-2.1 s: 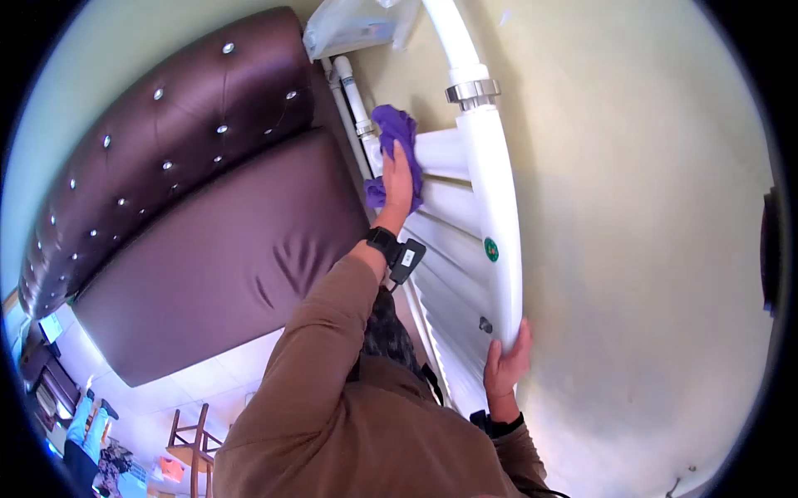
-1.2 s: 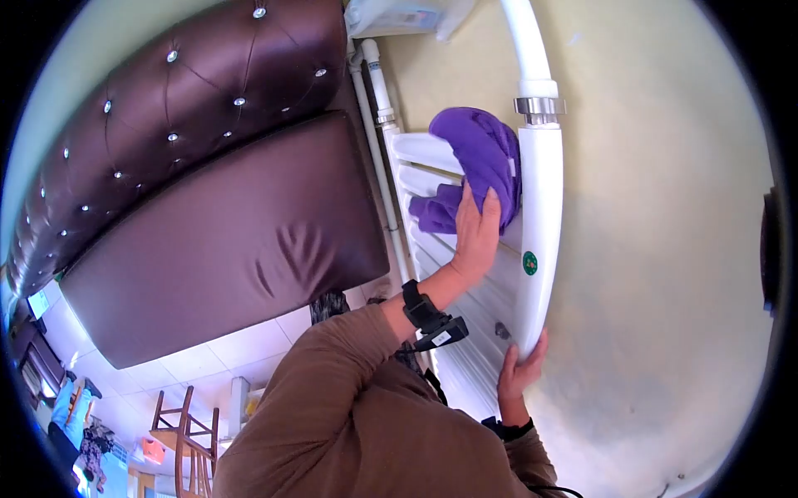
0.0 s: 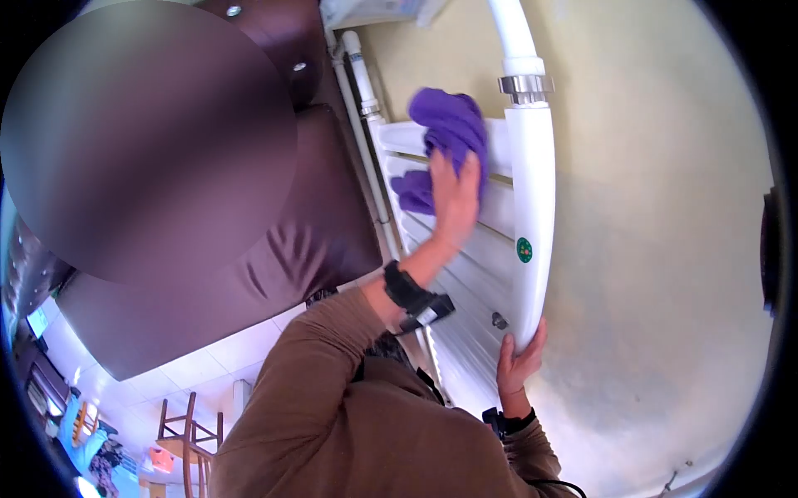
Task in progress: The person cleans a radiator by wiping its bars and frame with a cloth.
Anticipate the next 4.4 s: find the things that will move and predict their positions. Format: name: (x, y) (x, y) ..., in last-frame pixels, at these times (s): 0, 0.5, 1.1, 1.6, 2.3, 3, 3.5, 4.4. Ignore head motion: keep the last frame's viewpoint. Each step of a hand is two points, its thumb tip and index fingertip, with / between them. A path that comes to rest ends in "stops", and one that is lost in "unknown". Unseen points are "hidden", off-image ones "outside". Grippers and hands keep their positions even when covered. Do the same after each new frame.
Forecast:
purple cloth: (449, 139) (456, 193) (384, 164) (440, 231) (475, 277) (422, 245) (475, 335) (512, 443)
left hand: (469, 155)/(451, 138) (477, 219)/(462, 200) (384, 157)/(389, 159) (453, 230)/(439, 225) (500, 252)/(503, 237) (444, 229)/(443, 219) (512, 314)/(517, 306) (540, 408)/(546, 397)
right hand: (510, 337)/(544, 318) (512, 336)/(543, 318) (507, 337)/(543, 318) (501, 341)/(544, 318) (537, 370)/(570, 350) (533, 362)/(544, 351) (538, 379)/(553, 359) (493, 451)/(510, 446)

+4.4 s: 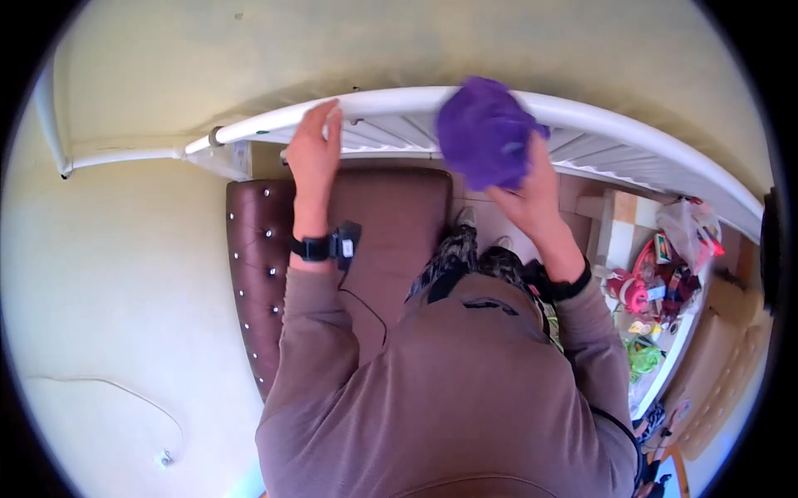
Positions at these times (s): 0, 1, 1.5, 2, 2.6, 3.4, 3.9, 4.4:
purple cloth: (486, 133) (656, 150) (631, 214) (663, 180) (613, 175) (614, 176) (680, 188) (610, 178)
left hand: (338, 113)/(335, 103) (491, 83)/(496, 65) (672, 175)/(692, 156) (666, 175)/(688, 148) (657, 166)/(675, 138) (646, 157)/(664, 125) (652, 162)/(669, 125) (645, 151)/(661, 108)
right hand: (486, 177)/(494, 140) (635, 158)/(651, 134) (653, 229)/(646, 215) (672, 183)/(662, 183) (626, 176)/(614, 173) (621, 173)/(613, 176) (678, 182)/(684, 190) (612, 174)/(609, 180)

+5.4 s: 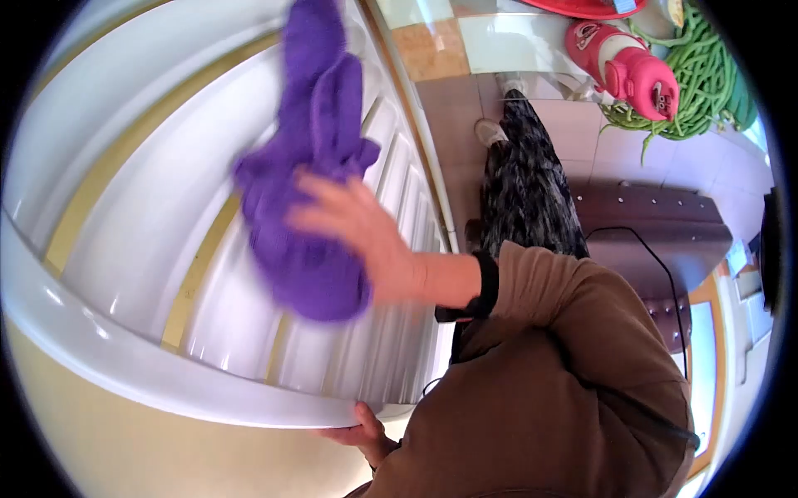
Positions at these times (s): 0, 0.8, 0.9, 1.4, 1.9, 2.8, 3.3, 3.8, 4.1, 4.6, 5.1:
purple cloth: (307, 181) (267, 87) (145, 205) (285, 30) (353, 28) (354, 177) (391, 103) (353, 338) (393, 219) (411, 135) (405, 98)
left hand: (356, 403)/(297, 412) (356, 406)/(295, 414) (356, 402)/(294, 413) (357, 405)/(301, 410) (363, 406)/(307, 412) (353, 403)/(291, 414) (352, 402)/(292, 412) (346, 403)/(287, 395) (351, 402)/(290, 410) stops
right hand: (310, 286)/(291, 214) (252, 160)/(270, 41) (175, 328)/(101, 210) (264, 70)/(293, 8) (336, 19)/(369, 13) (345, 230)/(357, 160) (373, 131)/(392, 102) (384, 414)/(360, 391) (394, 269)/(389, 231) (404, 164)/(410, 153) (439, 108)/(414, 70)

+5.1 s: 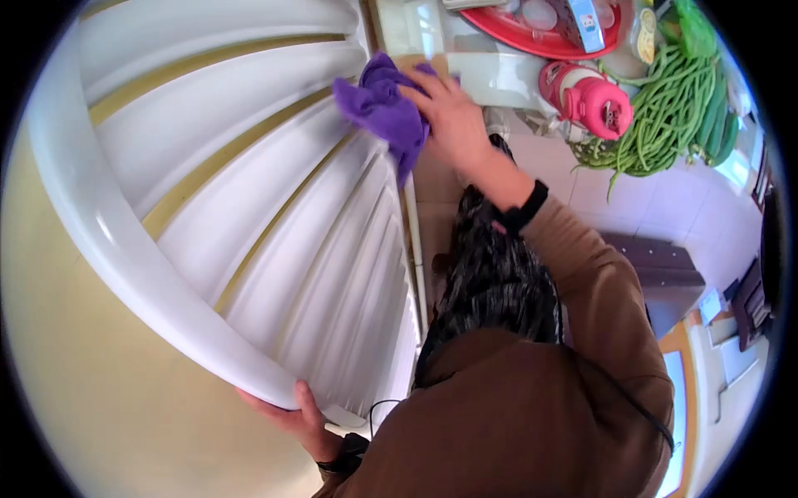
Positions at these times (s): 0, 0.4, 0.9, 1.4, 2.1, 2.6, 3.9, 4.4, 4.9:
purple cloth: (388, 110) (424, 107) (411, 87) (461, 91) (428, 181) (487, 131) (368, 261) (365, 222) (327, 381)
left hand: (292, 384)/(233, 381) (295, 382)/(234, 376) (296, 382)/(234, 377) (294, 383)/(234, 379) (292, 382)/(235, 380) (291, 383)/(233, 382) (291, 381)/(233, 372) (295, 380)/(234, 371) (287, 414)/(238, 383)
right hand: (415, 123)/(399, 87) (443, 134)/(421, 111) (426, 120)/(409, 90) (473, 120)/(470, 86) (445, 184)/(431, 164) (497, 129)/(484, 123) (373, 330)/(367, 298) (344, 279)/(348, 257) (326, 437)/(309, 401)

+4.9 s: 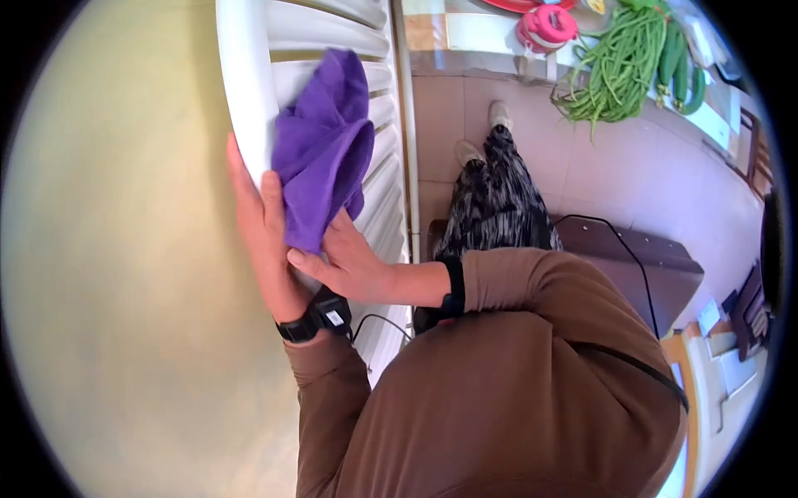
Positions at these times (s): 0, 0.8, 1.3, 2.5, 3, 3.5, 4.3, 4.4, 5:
purple cloth: (323, 149) (323, 161) (394, 99) (347, 192) (400, 168) (358, 220) (392, 160) (391, 166) (387, 192)
left hand: (271, 168)/(235, 139) (313, 290)/(292, 280) (317, 294)/(292, 287) (316, 286)/(285, 273) (324, 289)/(291, 275) (319, 285)/(282, 276) (327, 289)/(296, 277) (329, 287)/(297, 275) (322, 286)/(290, 274)
right hand: (299, 243)/(294, 194) (317, 250)/(308, 209) (377, 112)/(374, 109) (330, 206)/(332, 198) (387, 165)/(383, 174) (349, 220)/(341, 231) (375, 184)/(370, 177) (385, 162)/(378, 162) (374, 199)/(370, 203)

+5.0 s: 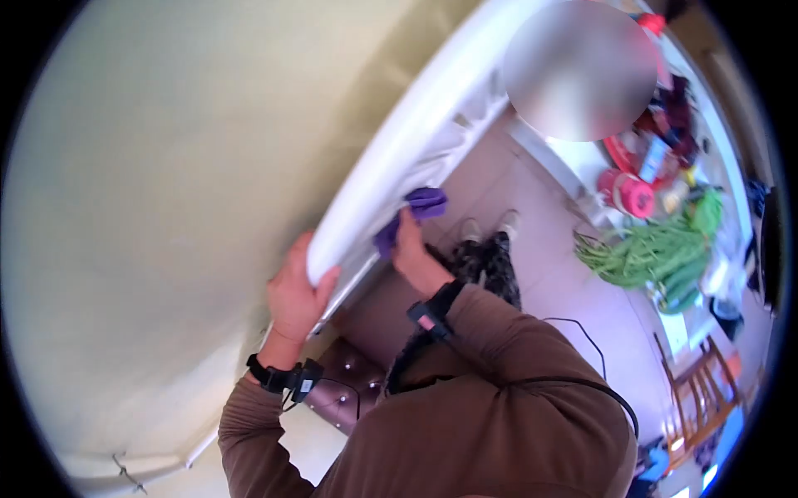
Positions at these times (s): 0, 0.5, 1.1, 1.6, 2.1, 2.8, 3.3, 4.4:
purple cloth: (415, 210) (370, 264) (398, 226) (422, 205) (416, 210) (368, 278) (386, 248) (346, 296)
left hand: (337, 267)/(312, 234) (316, 287)/(280, 250) (281, 321)/(266, 308) (247, 343)/(222, 330) (235, 326)/(216, 318) (263, 359)/(246, 352) (254, 362)/(242, 347) (255, 363)/(243, 348)
right hand: (401, 209)/(392, 208) (340, 289)/(339, 273) (370, 256)/(377, 243) (402, 219)/(403, 213) (401, 223)/(403, 217) (337, 280)/(336, 272) (370, 247)/(375, 241) (321, 305)/(320, 297)

